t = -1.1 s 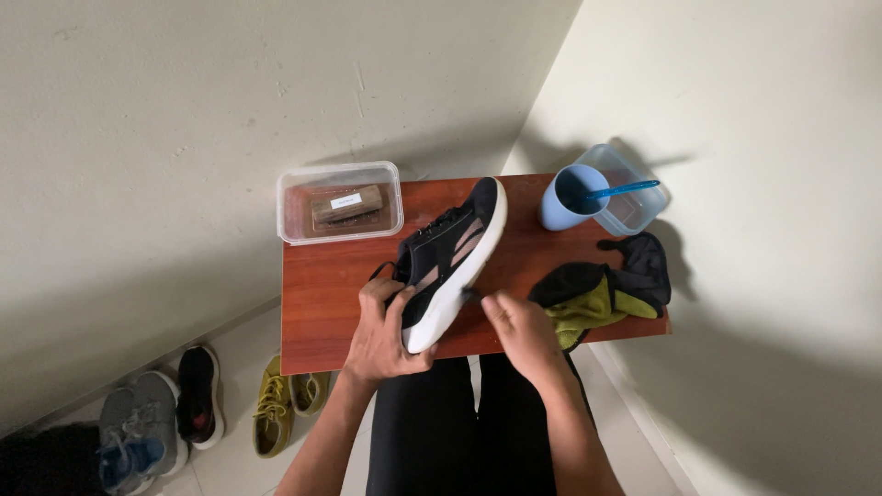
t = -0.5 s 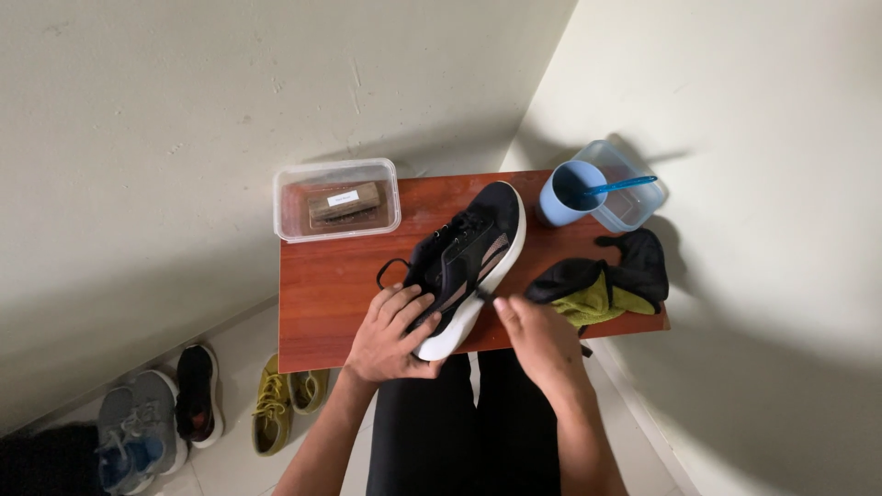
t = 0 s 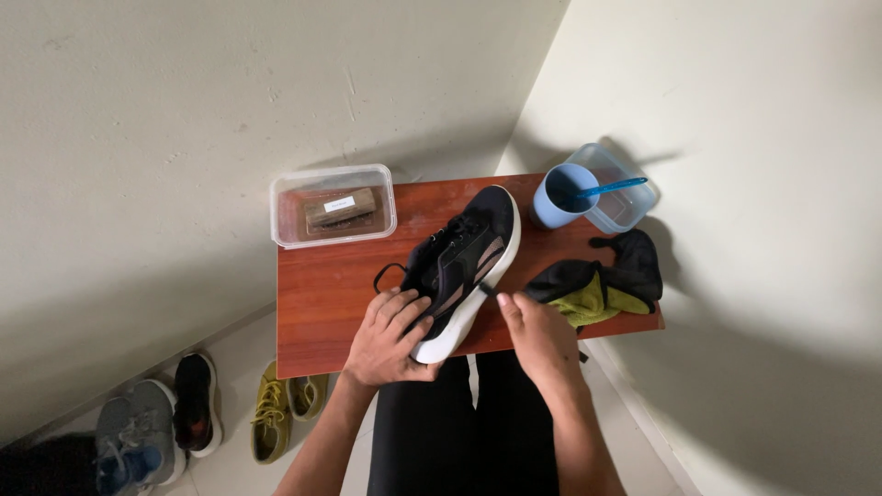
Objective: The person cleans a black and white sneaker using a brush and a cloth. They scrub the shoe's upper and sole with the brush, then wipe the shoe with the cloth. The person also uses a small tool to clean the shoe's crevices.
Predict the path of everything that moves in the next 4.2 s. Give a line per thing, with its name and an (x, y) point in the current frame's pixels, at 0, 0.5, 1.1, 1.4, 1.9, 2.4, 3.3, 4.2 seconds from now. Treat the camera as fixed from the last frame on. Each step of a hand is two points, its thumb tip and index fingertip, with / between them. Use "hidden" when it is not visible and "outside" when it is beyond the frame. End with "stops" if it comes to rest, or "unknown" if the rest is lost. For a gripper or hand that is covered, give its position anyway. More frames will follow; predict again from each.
black and white sneaker: (464, 271) (449, 266) (443, 263) (454, 269) (460, 270) (458, 270) (447, 263) (434, 261)
small thin black brush: (496, 296) (491, 286) (458, 322) (490, 295) (488, 306) (476, 309) (484, 291) (493, 299)
left hand: (448, 358)/(437, 317) (443, 354)/(415, 291) (434, 351)/(408, 278) (443, 365)/(432, 301) (448, 360)/(440, 315) (447, 357)/(433, 306) (439, 349)/(423, 296) (424, 353)/(403, 299)
right hand: (497, 294)/(508, 313) (495, 288)/(499, 315) (459, 314)/(475, 346) (492, 295)/(502, 311) (485, 307)/(502, 329) (474, 310)/(494, 333) (484, 289)/(499, 322) (496, 301)/(497, 293)

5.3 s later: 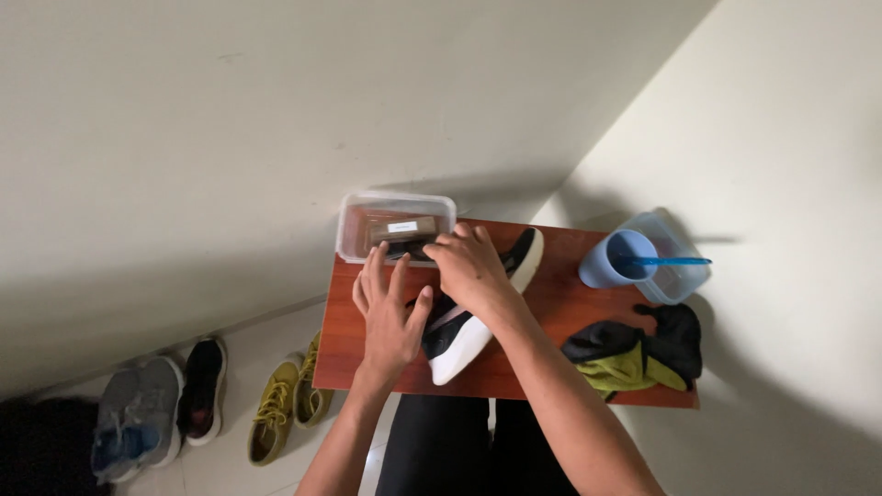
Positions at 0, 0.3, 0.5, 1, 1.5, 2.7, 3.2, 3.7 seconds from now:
black and white sneaker: (471, 314) (471, 314) (471, 314) (471, 314) (471, 314) (500, 305) (512, 314) (516, 312)
black and green cloth: (637, 354) (637, 354) (637, 354) (636, 351) (645, 348) (597, 350) (607, 341) (596, 352)
left hand: (432, 288)/(410, 258) (464, 311)/(445, 278) (528, 359)/(526, 329) (599, 401)/(597, 372) (580, 401)/(585, 361) (488, 379)/(481, 322) (501, 392)/(494, 344) (502, 389)/(494, 345)
right hand: (446, 267)/(431, 261) (485, 278)/(469, 270) (567, 317)/(556, 296) (608, 344)/(637, 339) (579, 342)/(580, 327) (497, 374)/(489, 359) (555, 338)/(553, 321) (507, 374)/(497, 355)

